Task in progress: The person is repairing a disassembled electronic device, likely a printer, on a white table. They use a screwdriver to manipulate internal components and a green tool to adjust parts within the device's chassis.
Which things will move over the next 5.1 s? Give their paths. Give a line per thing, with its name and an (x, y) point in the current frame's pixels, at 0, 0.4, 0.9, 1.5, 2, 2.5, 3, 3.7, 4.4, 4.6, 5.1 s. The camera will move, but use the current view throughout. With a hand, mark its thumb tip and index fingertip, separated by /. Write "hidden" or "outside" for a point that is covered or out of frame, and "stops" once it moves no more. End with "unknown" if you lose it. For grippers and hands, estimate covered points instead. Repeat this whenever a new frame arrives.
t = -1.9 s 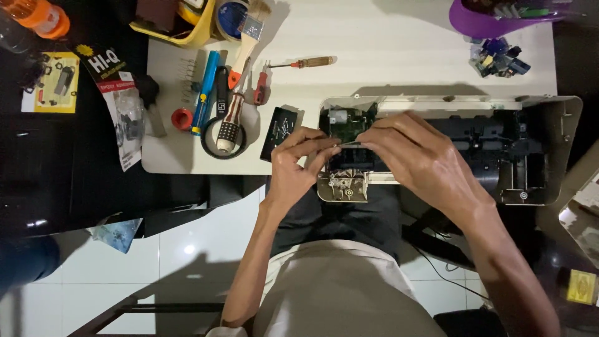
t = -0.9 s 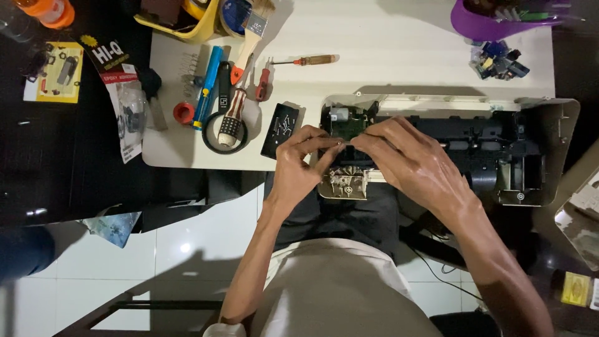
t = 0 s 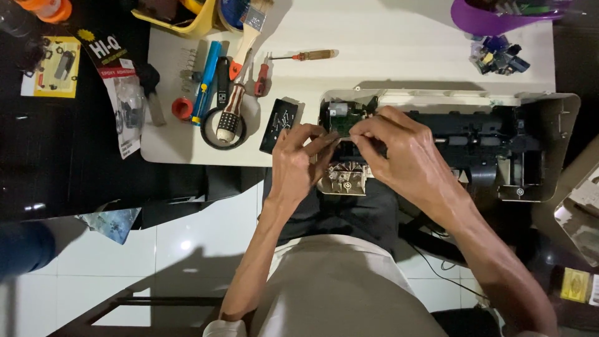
thin bent metal pin: (345, 139) (340, 140) (341, 137) (333, 141) stops
left hand: (333, 142)/(338, 134) (328, 142)/(336, 142) (335, 147)/(339, 147) (327, 146)/(330, 141) (330, 149)/(334, 146) (331, 147)/(333, 145) (331, 144)/(333, 144) (327, 145)/(333, 146) (323, 143)/(332, 142) (318, 138)/(322, 141) (289, 156)/(293, 148)
right hand: (359, 137)/(354, 135) (380, 135)/(347, 136) (349, 134)/(342, 130) (342, 137)/(337, 134) (341, 138)/(337, 135) (342, 137)/(338, 134) (338, 134)/(338, 128) (341, 133)/(342, 123) (340, 133)/(341, 121) (340, 134)/(338, 125) (339, 136)/(335, 131)

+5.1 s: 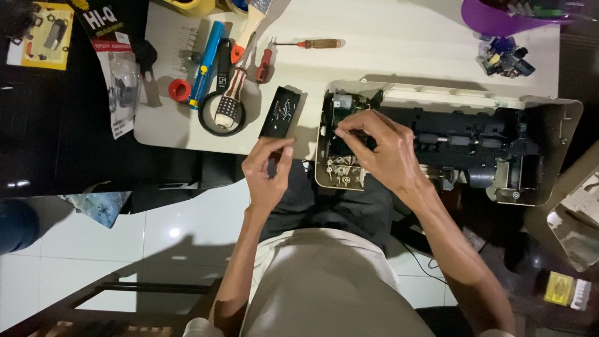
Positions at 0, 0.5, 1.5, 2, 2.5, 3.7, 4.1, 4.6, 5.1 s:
left hand: (290, 146)/(294, 138) (295, 157)/(300, 153) (309, 161)/(307, 153) (311, 161)/(310, 155) (311, 161)/(311, 154) (313, 162)/(314, 156) (312, 162)/(311, 160) (313, 160)/(313, 157) (304, 153)/(307, 147)
right hand: (343, 129)/(339, 123) (340, 131)/(337, 124) (338, 132)/(335, 127) (339, 134)/(335, 128) (338, 135)/(336, 131) (341, 139)/(335, 137) (336, 140)/(336, 140) (338, 140)/(334, 135) (338, 138)/(334, 131)

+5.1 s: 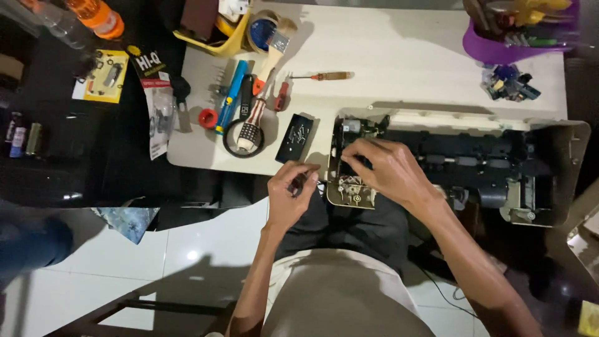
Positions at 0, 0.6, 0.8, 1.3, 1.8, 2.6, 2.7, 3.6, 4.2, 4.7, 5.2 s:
thin bent metal pin: (342, 156) (343, 155) (342, 154) (345, 153) (352, 153) (349, 155) (349, 155) (349, 148) stops
left hand: (316, 173)/(319, 168) (325, 172)/(326, 166) (328, 170)/(327, 158) (341, 166)/(336, 153) (348, 158)/(350, 154) (349, 160)/(349, 157) (349, 162)/(349, 155) (346, 177)/(325, 138) (347, 154)/(347, 150) (347, 153)/(348, 150) (353, 178)/(330, 135)
right hand: (348, 159)/(344, 153) (350, 156)/(343, 151) (352, 156)/(344, 151) (352, 156)/(347, 152) (363, 149)/(357, 143) (360, 153)/(353, 148) (360, 154)/(353, 151) (359, 147)/(352, 140) (361, 145)/(355, 137) (359, 147)/(352, 140) (358, 147)/(351, 140)

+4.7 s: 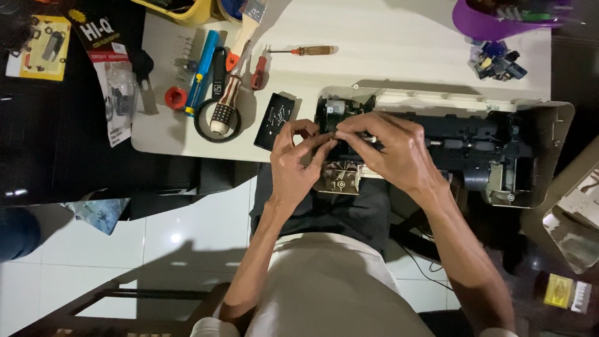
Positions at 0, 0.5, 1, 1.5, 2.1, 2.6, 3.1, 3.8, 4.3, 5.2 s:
thin bent metal pin: (334, 134) (333, 135) (328, 136) (326, 137) (327, 138) (331, 130) (335, 125) (360, 137) (376, 144) (373, 147)
left hand: (331, 137)/(332, 134) (337, 164)/(313, 118) (333, 164)/(310, 119) (334, 164)/(310, 121) (333, 162)/(309, 119) (333, 162)/(311, 119) (320, 163)/(314, 117) (336, 112)/(314, 104) (350, 115)/(341, 80) (336, 120)/(331, 108)
right hand: (345, 132)/(337, 125) (343, 131)/(335, 125) (338, 138)/(331, 131) (335, 138)/(329, 131) (333, 141)/(327, 136) (342, 136)/(334, 128) (345, 133)/(341, 126) (376, 138)/(375, 134) (392, 163)/(390, 135) (392, 171)/(386, 145)

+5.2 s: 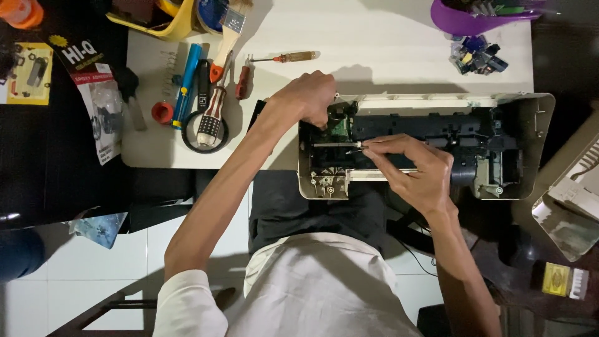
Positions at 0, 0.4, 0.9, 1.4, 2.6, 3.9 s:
open beige printer chassis with black roller mechanism: (424, 147) (426, 150) (426, 169) (426, 168) (416, 168) (385, 174)
thin bent metal pin: (357, 151) (338, 157) (327, 163) (321, 162) (373, 208) (381, 211)
left hand: (323, 124)/(317, 112) (318, 122)/(317, 117) (324, 123)/(330, 120) (328, 121)/(343, 111) (323, 128)/(316, 121) (287, 186)/(279, 172)
right hand: (377, 173)/(369, 148) (350, 173)/(349, 158) (335, 183)/(332, 163) (328, 177)/(332, 155) (393, 202)/(393, 200) (396, 211)/(395, 208)

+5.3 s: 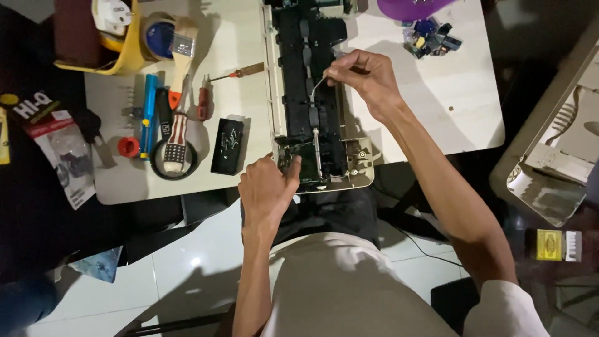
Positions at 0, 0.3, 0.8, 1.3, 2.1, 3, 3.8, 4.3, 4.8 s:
open beige printer chassis with black roller mechanism: (314, 82) (315, 83) (309, 115) stops
thin bent metal pin: (318, 85) (324, 84) (350, 122) (353, 133) (392, 175) (378, 190) (370, 191) (371, 193) (353, 201)
left hand: (299, 158)/(278, 181) (302, 160)/(279, 187) (291, 168)/(278, 175) (289, 176)/(275, 171) (275, 206)/(270, 190) (318, 216)/(311, 200) (318, 219)/(311, 206) (315, 220)/(310, 209) (312, 212)/(311, 201)
right hand: (329, 71)/(333, 72) (337, 69)/(340, 69) (370, 115)/(373, 111) (371, 129)/(376, 127) (414, 172)/(421, 173) (392, 187)/(402, 189) (379, 190)/(388, 187) (379, 193)/(389, 191) (364, 202)/(370, 200)

